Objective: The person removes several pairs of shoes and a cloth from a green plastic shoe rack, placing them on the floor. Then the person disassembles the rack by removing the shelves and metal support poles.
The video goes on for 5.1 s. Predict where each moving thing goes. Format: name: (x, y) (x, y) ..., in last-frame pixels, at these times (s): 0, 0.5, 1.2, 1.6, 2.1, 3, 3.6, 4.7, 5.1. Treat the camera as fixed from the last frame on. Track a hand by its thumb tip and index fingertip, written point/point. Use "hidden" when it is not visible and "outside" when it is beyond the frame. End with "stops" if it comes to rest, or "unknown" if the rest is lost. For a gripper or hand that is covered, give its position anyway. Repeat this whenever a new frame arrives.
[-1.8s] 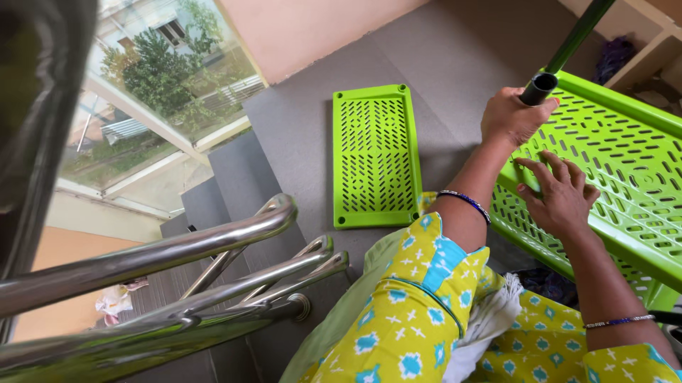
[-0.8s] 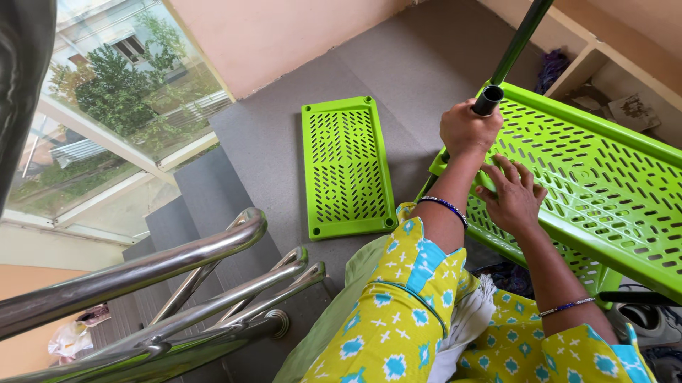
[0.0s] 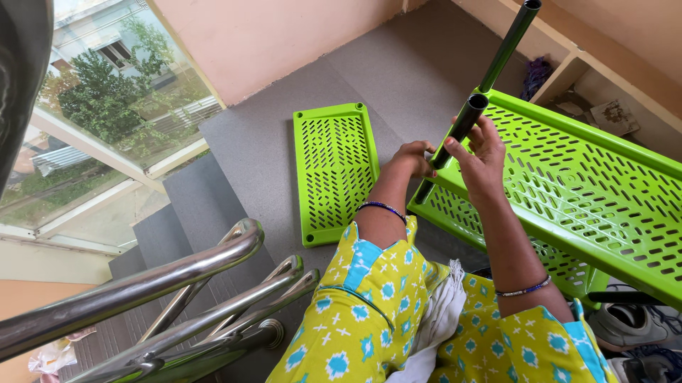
left hand: (434, 177)/(434, 151) (442, 153)/(441, 156) (438, 177)/(439, 162) (439, 177)/(439, 162) (437, 179)/(438, 160) (444, 164)/(447, 152) (439, 183)/(445, 155) (440, 176)/(442, 163) (434, 170)/(437, 158)
right hand: (447, 142)/(462, 116) (453, 109)/(455, 135) (444, 131)/(459, 131) (437, 133)/(448, 134) (445, 116)/(451, 141) (453, 108)/(455, 130) (448, 137)/(453, 126) (441, 151)/(449, 147) (446, 124)/(444, 144)

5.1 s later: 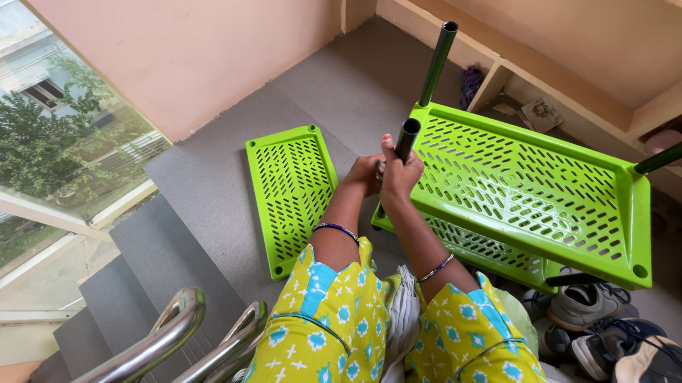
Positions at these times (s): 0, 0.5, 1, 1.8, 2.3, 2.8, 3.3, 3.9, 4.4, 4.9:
black metal support pole: (402, 151) (405, 147) (399, 146) (393, 129) (314, 175) (328, 210) (339, 211) stops
green plastic shoe rack: (516, 186) (516, 186) (516, 186) (516, 186) (516, 186) (516, 186) (516, 186) (516, 186) (505, 176) (496, 188)
left hand: (387, 180)/(387, 168) (389, 185)/(393, 171) (383, 179)/(384, 169) (386, 183)/(387, 148) (334, 203)/(329, 200) (336, 229)/(330, 228) (322, 207)/(327, 212) (559, 163)/(558, 118) (558, 230)/(586, 194) (590, 237)/(603, 204)
right hand: (387, 137)/(389, 156) (389, 157)/(398, 160) (384, 137)/(386, 152) (385, 147)/(383, 130) (369, 219)/(363, 201) (368, 245)/(363, 229) (367, 229)/(360, 212) (569, 202)/(585, 185) (560, 253)/(560, 239) (612, 276)/(625, 282)

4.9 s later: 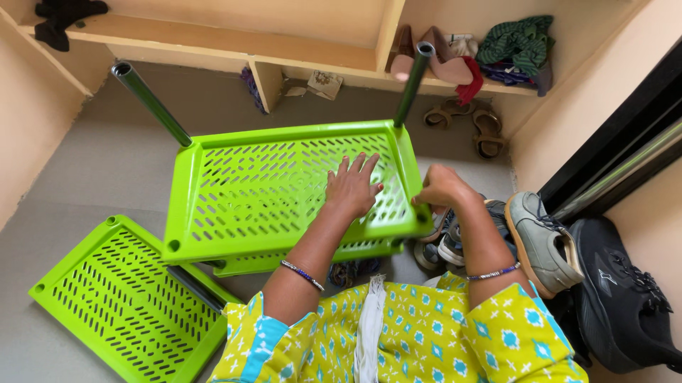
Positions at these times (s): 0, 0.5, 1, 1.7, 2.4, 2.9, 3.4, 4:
black metal support pole: (412, 85) (426, 132) (424, 132) (424, 136) (418, 134) (427, 118) (365, 71) (96, 288)
green plastic shoe rack: (295, 189) (288, 208) (287, 212) (287, 212) (289, 213) stops
left hand: (381, 187)/(374, 154) (413, 218)/(398, 159) (413, 219)/(398, 162) (411, 221)/(398, 165) (412, 225)/(398, 168) (411, 174)/(379, 141) (354, 136)/(339, 134) (124, 296)/(127, 288)
right hand: (416, 203)/(428, 199) (400, 128)/(415, 120) (409, 127)/(419, 138) (410, 110)/(414, 132) (392, 132)/(404, 140) (403, 112)/(410, 116) (334, 124)/(334, 109) (145, 312)/(145, 293)

